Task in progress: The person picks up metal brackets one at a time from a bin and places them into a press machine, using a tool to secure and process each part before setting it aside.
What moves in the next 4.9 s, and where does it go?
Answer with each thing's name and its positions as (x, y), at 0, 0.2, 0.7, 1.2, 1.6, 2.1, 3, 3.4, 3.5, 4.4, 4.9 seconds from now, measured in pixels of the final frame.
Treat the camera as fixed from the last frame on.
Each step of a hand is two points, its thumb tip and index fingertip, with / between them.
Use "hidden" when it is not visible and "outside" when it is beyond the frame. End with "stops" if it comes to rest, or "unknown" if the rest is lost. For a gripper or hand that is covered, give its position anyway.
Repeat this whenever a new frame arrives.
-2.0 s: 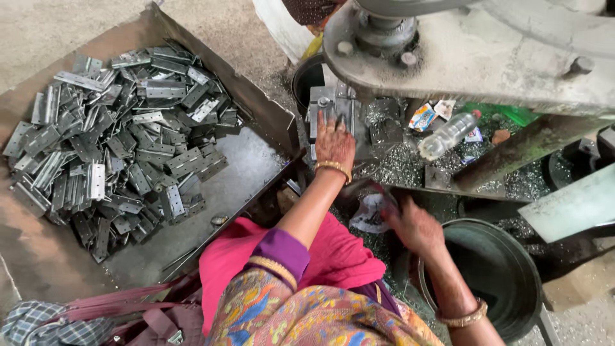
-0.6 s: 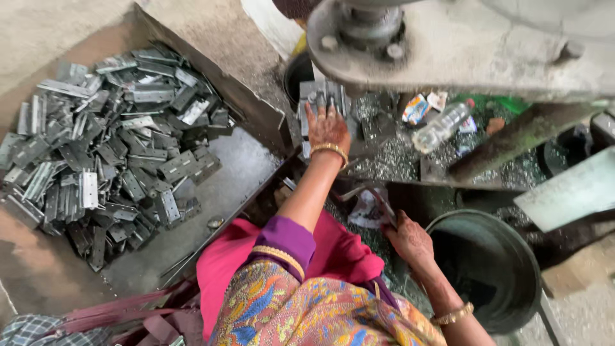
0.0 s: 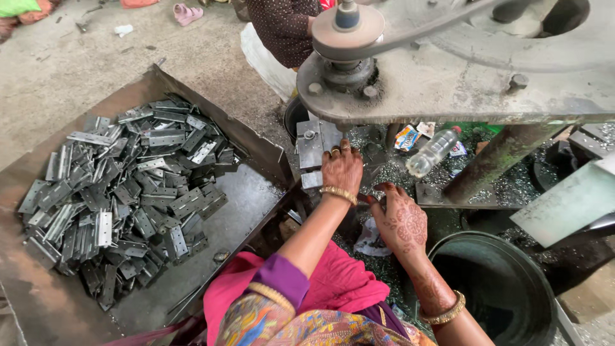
curved metal lever with red grip: (370, 201) (370, 202) (369, 204) (378, 216) (380, 211) (382, 217) (380, 212) (383, 230) (381, 226) (396, 209) (388, 212)
steel hinge with holes: (333, 142) (338, 163) (328, 156) (324, 154) (329, 157) (331, 150) (326, 139) (327, 134) (329, 140) stops
dark steel hinge with holes: (187, 203) (187, 203) (187, 203) (187, 203) (187, 203) (187, 203) (187, 203) (187, 203) (187, 203) (225, 207) (244, 193)
shiny steel hinge with holes: (176, 242) (176, 242) (176, 242) (176, 242) (176, 242) (176, 242) (176, 242) (176, 242) (176, 242) (176, 242) (185, 254)
left hand: (353, 163)/(353, 152) (354, 175)/(353, 159) (345, 172)/(335, 161) (341, 171)/(333, 160) (345, 181)/(336, 166) (342, 163)/(338, 156) (340, 157)/(335, 150) (331, 161)/(331, 147) (311, 185)/(308, 168) (252, 220)/(246, 216) (248, 226)/(249, 226)
right hand: (371, 199)/(379, 187) (373, 202)/(382, 189) (373, 207)/(384, 196) (379, 229)/(392, 218) (382, 221)/(394, 214) (386, 231)/(398, 221) (380, 226)/(393, 213) (389, 250)/(402, 240) (394, 239)/(408, 222) (417, 200)/(423, 197) (399, 203)/(410, 199)

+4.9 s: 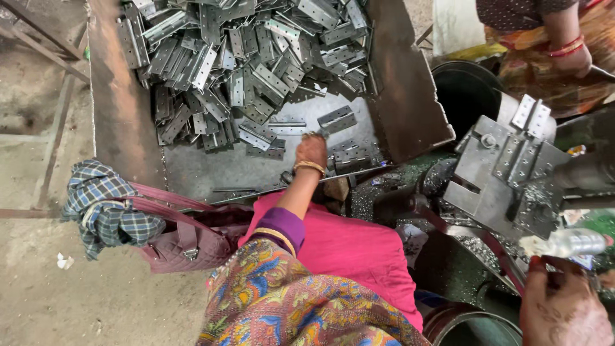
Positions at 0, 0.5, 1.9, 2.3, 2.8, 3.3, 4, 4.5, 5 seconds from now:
curved metal lever with red grip: (504, 259) (502, 249) (467, 263) (466, 267) (461, 259) (521, 272) (497, 254) (481, 253) (481, 252)
steel hinge with holes: (312, 140) (474, 193) (517, 172) (531, 161) (535, 134) (530, 222) (512, 176) (518, 179) (521, 166)
shiny steel hinge with holes: (257, 135) (317, 129) stops
left hand: (317, 143)/(317, 143) (437, 167)/(449, 146) (487, 183)/(479, 175) (499, 179)/(494, 165) (502, 159)/(495, 146) (500, 217)/(502, 210) (485, 191)/(482, 173) (486, 191)/(485, 176) (490, 183)/(481, 172)
right hand: (534, 266)/(545, 268) (512, 259)/(525, 261) (460, 276)/(474, 279) (451, 284)/(468, 283) (448, 278)/(460, 278) (530, 276)/(549, 270) (502, 264)/(522, 257) (478, 269)/(493, 270) (474, 273)/(491, 275)

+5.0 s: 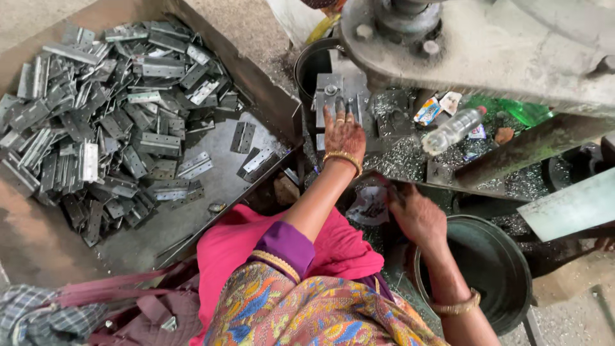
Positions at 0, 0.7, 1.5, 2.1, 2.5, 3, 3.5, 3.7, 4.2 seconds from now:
curved metal lever with red grip: (388, 186) (388, 206) (384, 190) (381, 187) (387, 183) (389, 184) (388, 181) (385, 189) (385, 199)
steel hinge with holes: (348, 111) (347, 101) (341, 97) (354, 94) stops
steel hinge with holes: (258, 161) (258, 161) (258, 161) (253, 166) (251, 168) (313, 121) (356, 129) (351, 124) (346, 119)
left hand: (356, 133)/(351, 128) (354, 122)/(349, 114) (354, 122)/(347, 110) (261, 165)/(261, 157) (248, 183)/(245, 176) (300, 144)/(306, 133) (355, 146)/(350, 138) (353, 142)/(348, 135) (349, 133)/(342, 124)
right hand: (390, 206)/(407, 200) (384, 219)/(399, 217) (383, 204)/(402, 194) (391, 196)/(408, 183) (392, 190)/(405, 178) (393, 191)/(406, 178) (387, 190)/(402, 177) (383, 204)/(399, 192) (383, 214)/(395, 207)

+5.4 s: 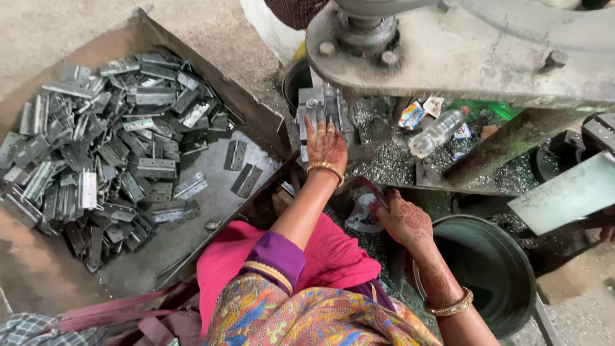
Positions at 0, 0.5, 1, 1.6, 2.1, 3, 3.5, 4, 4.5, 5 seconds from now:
curved metal lever with red grip: (378, 194) (377, 195) (375, 193) (373, 189) (372, 189) (381, 209) (382, 210) (385, 211) (381, 213) (365, 184)
steel hinge with holes: (330, 111) (330, 115) (332, 114) (344, 146) (343, 138) (329, 129) (331, 124) (328, 116) (326, 105) (340, 111)
left hand: (337, 139)/(331, 133) (339, 136)/(335, 128) (340, 140)/(336, 130) (346, 172)/(344, 159) (349, 152)/(345, 144) (339, 150)/(335, 142) (337, 148)/(335, 145) (339, 143)/(336, 135) (337, 137)/(334, 121) (254, 205)/(244, 188)
right hand: (376, 209)/(393, 199) (376, 210)/(391, 197) (372, 208)/(390, 196) (377, 195)/(388, 176) (376, 189)/(387, 177) (379, 230)/(391, 223) (380, 231)/(394, 222) (380, 227)/(398, 214) (381, 235)/(396, 224) (368, 181)/(381, 166)

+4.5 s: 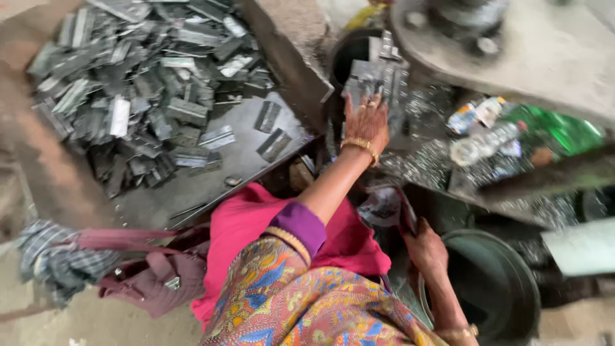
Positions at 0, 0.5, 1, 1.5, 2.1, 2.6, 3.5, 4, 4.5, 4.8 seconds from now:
curved metal lever with red grip: (406, 210) (407, 180) (416, 177) (417, 181) (414, 177) (413, 193) (411, 197) (410, 207) (411, 212) (407, 201)
steel hinge with holes: (389, 86) (404, 96) (404, 96) (404, 96) (404, 96) (404, 96) hidden hidden hidden hidden
steel hinge with holes: (274, 145) (274, 145) (283, 156) (353, 123) (420, 141) (402, 117) (403, 98) (405, 98) (404, 98) (408, 109)
left hand: (381, 123)/(381, 106) (275, 177)/(267, 158) (273, 173)/(261, 166) (302, 141)/(307, 128) (384, 165)/(384, 151) (383, 134)/(380, 125) (382, 125)/(379, 113) (379, 129)/(378, 120) (386, 126)/(381, 111) (381, 136)/(379, 121)
right hand: (402, 232)/(419, 225) (411, 177)/(429, 164) (422, 176)/(439, 168) (420, 185)/(434, 176) (416, 185)/(427, 172) (409, 206)/(430, 194) (406, 210)/(423, 201) (405, 223)/(419, 220) (407, 231)/(427, 214) (402, 217)/(423, 210)

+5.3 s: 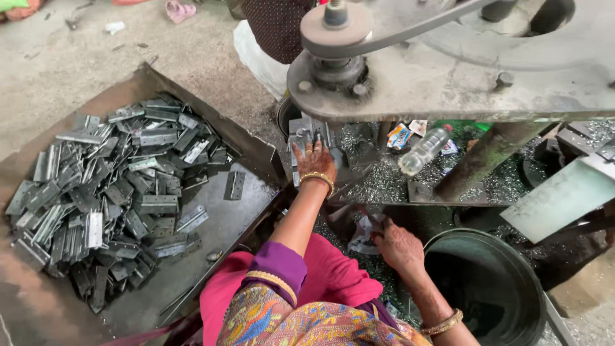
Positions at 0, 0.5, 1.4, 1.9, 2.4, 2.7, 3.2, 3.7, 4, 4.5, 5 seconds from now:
curved metal lever with red grip: (375, 223) (361, 196) (360, 196) (369, 207) (368, 209) (369, 212) (366, 204) (370, 218) (356, 204) (354, 194) (351, 187)
steel hinge with holes: (320, 136) (334, 157) (313, 143) (311, 144) (314, 139) (315, 135) (312, 125) (318, 135) stops
left hand: (329, 160)/(323, 147) (341, 182)/(333, 167) (332, 159)/(323, 149) (337, 167)/(323, 150) (327, 155)/(324, 152) (323, 146)/(318, 139) (324, 154)/(321, 145) (306, 171)/(299, 153) (253, 204)/(246, 199) (236, 196)/(232, 197) (245, 204)/(235, 192)
right hand: (375, 237)/(387, 228) (364, 205)/(375, 189) (359, 205)/(370, 191) (370, 221)/(381, 211) (367, 223)/(382, 215) (369, 228)/(386, 221) (368, 220)/(380, 208) (372, 232)/(391, 213) (359, 208)/(371, 194) (361, 201)/(377, 188) (353, 187)/(366, 180)

